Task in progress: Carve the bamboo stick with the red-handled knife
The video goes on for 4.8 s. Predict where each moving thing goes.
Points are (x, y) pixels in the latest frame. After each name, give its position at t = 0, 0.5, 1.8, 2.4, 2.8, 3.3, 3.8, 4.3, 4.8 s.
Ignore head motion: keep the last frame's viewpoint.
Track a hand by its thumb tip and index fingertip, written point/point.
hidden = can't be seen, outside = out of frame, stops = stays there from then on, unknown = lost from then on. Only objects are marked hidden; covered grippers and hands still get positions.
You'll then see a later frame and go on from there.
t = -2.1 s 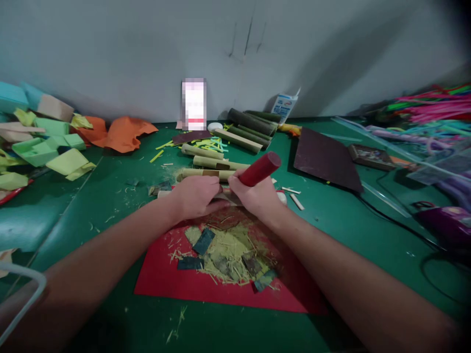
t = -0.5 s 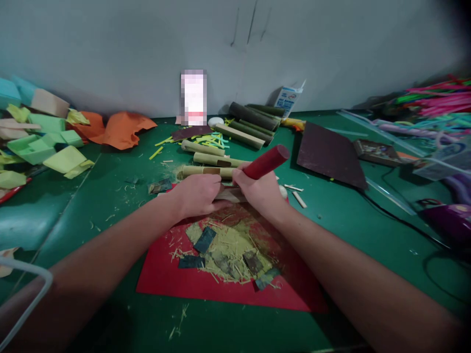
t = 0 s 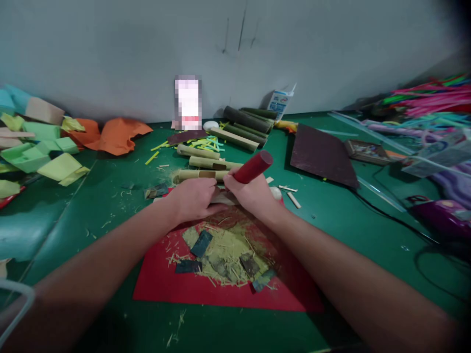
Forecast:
red-handled carving knife: (245, 174) (247, 172) (251, 170) (250, 169) (244, 173) (246, 173) (280, 170) (288, 168) (261, 173)
long pale bamboo stick: (219, 197) (218, 197) (219, 197) (219, 197) (219, 196) (219, 197) (217, 200) (223, 201) (229, 201)
left hand: (225, 206)/(215, 195) (224, 206)/(213, 196) (224, 207)/(212, 196) (224, 205)/(215, 195) (225, 206)/(217, 194) (224, 207)/(215, 195) (219, 207)/(215, 197) (218, 202)/(220, 196) (217, 198)/(228, 190)
right hand: (226, 178)/(229, 182) (228, 177)/(232, 183) (230, 178)/(235, 183) (229, 177)/(234, 184) (225, 179)/(230, 183) (227, 178)/(232, 184) (242, 165)/(243, 178) (248, 165)/(253, 156) (233, 176)/(239, 167)

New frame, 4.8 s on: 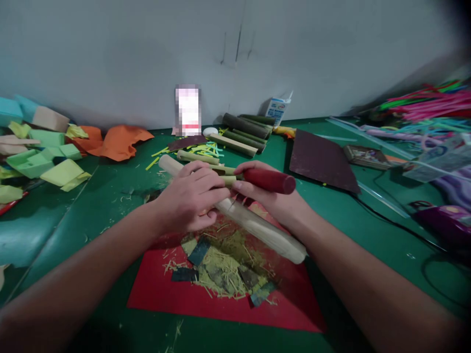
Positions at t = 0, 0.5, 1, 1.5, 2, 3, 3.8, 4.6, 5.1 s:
red-handled carving knife: (259, 178) (264, 184) (275, 199) (325, 176) (242, 196) hidden (185, 188) (196, 190) (200, 181)
long pale bamboo stick: (228, 207) (228, 176) (212, 162) (218, 204) (219, 204) (223, 209) (225, 205) stops
left hand: (216, 204)/(227, 195) (223, 183)/(217, 163) (220, 170)/(213, 161) (213, 209)/(219, 203) (229, 212)/(226, 192) unknown
right hand: (231, 182)/(238, 173) (228, 188)/(246, 167) (236, 190)/(251, 171) (288, 160)/(311, 140) (230, 202)/(230, 178) (227, 215)/(228, 209) (223, 212)/(228, 207) (222, 209)/(230, 210) (215, 207)/(225, 207)

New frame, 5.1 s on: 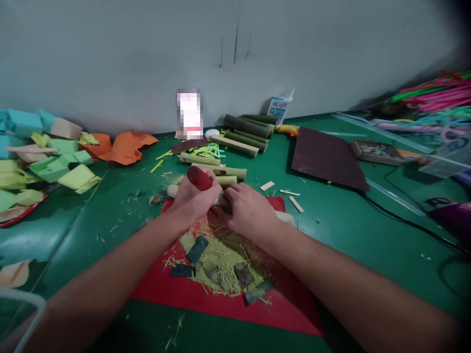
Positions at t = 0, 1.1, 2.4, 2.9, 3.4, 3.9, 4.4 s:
right hand: (216, 206)/(226, 207) (220, 206)/(226, 207) (220, 208)/(224, 206) (221, 209)/(224, 206) (220, 205)/(222, 206) (228, 207)/(223, 203) (223, 205)/(226, 203)

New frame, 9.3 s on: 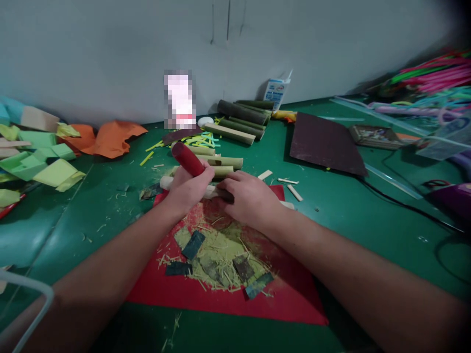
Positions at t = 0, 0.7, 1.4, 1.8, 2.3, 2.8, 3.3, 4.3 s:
red-handled carving knife: (194, 166) (188, 161) (193, 169) (191, 165) (195, 170) (191, 162) (183, 163) (186, 159)
left hand: (211, 169)/(205, 179) (208, 170)/(204, 179) (210, 175)/(203, 185) (212, 167)/(207, 180) (216, 171)/(210, 183) (212, 167)/(205, 179) (212, 154)/(207, 160) (220, 146)/(210, 173)
right hand: (219, 197)/(220, 195) (221, 198)/(220, 195) (218, 198)/(219, 195) (221, 197)/(220, 195) (220, 197)/(219, 195) (218, 196)/(218, 193) (221, 201)/(219, 196) (221, 207)/(216, 198)

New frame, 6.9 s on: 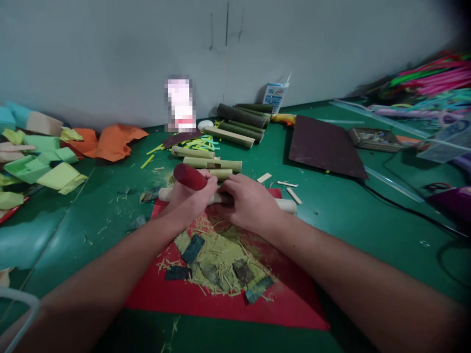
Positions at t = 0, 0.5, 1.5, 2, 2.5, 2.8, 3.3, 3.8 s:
red-handled carving knife: (195, 180) (196, 182) (190, 173) (190, 170) (193, 166) (187, 164) (192, 166) (191, 164)
left hand: (215, 177)/(211, 188) (212, 177)/(210, 182) (205, 175)/(201, 183) (207, 172)/(203, 177) (211, 175)/(209, 183) (206, 172)/(204, 182) (210, 172)/(208, 180) (210, 176)/(205, 187)

